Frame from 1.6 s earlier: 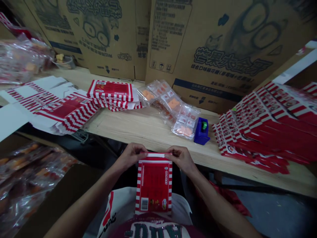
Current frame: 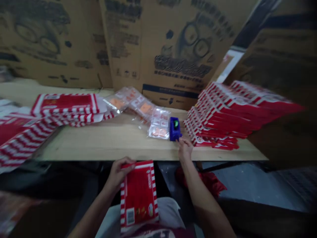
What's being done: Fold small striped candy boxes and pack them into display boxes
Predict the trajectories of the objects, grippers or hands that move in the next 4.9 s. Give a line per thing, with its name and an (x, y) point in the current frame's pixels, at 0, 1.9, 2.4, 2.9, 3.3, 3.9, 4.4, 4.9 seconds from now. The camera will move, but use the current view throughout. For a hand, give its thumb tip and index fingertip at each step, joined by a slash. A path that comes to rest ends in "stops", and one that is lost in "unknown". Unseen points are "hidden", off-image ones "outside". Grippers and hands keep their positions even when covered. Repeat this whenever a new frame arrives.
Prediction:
red and white striped candy box: (139, 194) (204, 82) (231, 87) (217, 94) stops
red and white striped candy box: (68, 103) (68, 103) (72, 103) (74, 135) (110, 153) (102, 159) (98, 161) (95, 161)
clear candy packet: (159, 124) (159, 124) (159, 124) (159, 125) (145, 128) (137, 127) (126, 147) hidden

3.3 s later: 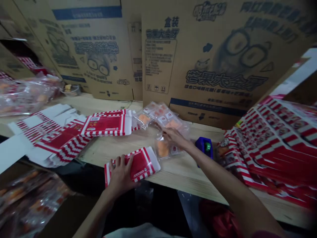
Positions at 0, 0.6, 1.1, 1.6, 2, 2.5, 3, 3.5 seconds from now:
red and white striped candy box: (132, 167) (123, 173) (118, 176) (114, 178) (143, 221) outside outside outside
clear candy packet: (169, 145) (161, 142) (147, 163) hidden hidden hidden hidden hidden
left hand: (136, 181)/(131, 155) (131, 186)/(124, 159) (129, 186)/(121, 160) (134, 184)/(122, 160) (137, 188)/(129, 168) (144, 194)/(141, 195) stops
right hand: (166, 134)/(163, 136) (160, 131)/(154, 130) (144, 151)/(136, 152) (140, 161)/(142, 155) (158, 182)/(163, 169) (166, 192)/(168, 185) (164, 194)/(162, 193) (163, 192)/(162, 193)

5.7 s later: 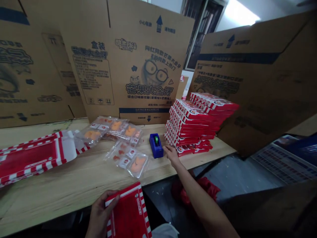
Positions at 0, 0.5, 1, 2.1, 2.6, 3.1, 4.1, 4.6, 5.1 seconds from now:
red and white striped candy box: (129, 215) (127, 225) (130, 228) (136, 190) (164, 135) (179, 108) stops
red and white striped candy box: (32, 157) (32, 157) (32, 157) (32, 157) (32, 159) (20, 161) outside outside outside
clear candy packet: (128, 159) (128, 159) (128, 159) (128, 159) (128, 159) (128, 159) (108, 164) (96, 167) (103, 170)
left hand: (120, 197)/(118, 195) (119, 197)/(116, 197) (128, 196)/(124, 196) (117, 192)/(118, 177) (55, 172)/(44, 148) (40, 171)/(43, 144) outside/(76, 201) outside/(69, 207) outside/(53, 213)

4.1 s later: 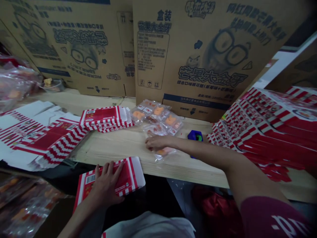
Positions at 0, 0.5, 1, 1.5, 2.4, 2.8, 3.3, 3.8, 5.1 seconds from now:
red and white striped candy box: (109, 181) (108, 183) (98, 185) (103, 181) (126, 175) (151, 203) (153, 216) (150, 216) (158, 211)
clear candy packet: (148, 145) (140, 144) (146, 149) (147, 159) hidden hidden hidden hidden hidden
left hand: (119, 195)/(123, 162) (120, 197)/(118, 165) (115, 193)/(109, 163) (122, 186)/(115, 159) (142, 182)/(135, 155) (144, 183)/(137, 163) (145, 178)/(140, 179) (143, 181)/(143, 183) (151, 179)/(150, 182)

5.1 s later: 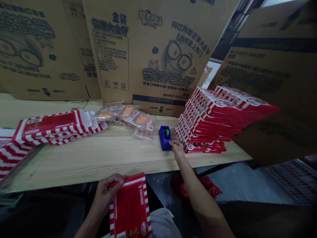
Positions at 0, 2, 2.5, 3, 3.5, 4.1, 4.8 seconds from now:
red and white striped candy box: (130, 208) (147, 156) (252, 78) (216, 85) stops
red and white striped candy box: (52, 124) (52, 124) (52, 124) (60, 145) (66, 163) (76, 170) (86, 170)
clear candy packet: (108, 113) (108, 113) (108, 113) (108, 113) (108, 113) (93, 106) (136, 149)
right hand: (170, 138)/(170, 141) (160, 164)/(162, 157) (271, 94)/(272, 90) (190, 120)/(188, 116) (137, 112)/(133, 112) (105, 106)/(99, 102) (125, 137)/(124, 134)

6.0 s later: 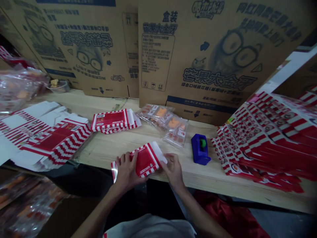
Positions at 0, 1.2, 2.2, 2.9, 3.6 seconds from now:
red and white striped candy box: (138, 163) (164, 212) (166, 213) (166, 216) (170, 214)
left hand: (146, 177)/(137, 151) (152, 180)/(151, 173) (160, 178)/(157, 182) (163, 183)/(160, 181) (162, 179)/(160, 180)
right hand: (157, 163)/(162, 158) (171, 180)/(170, 174) (175, 181)/(174, 180) (176, 184)/(174, 173) (206, 161)/(201, 161)

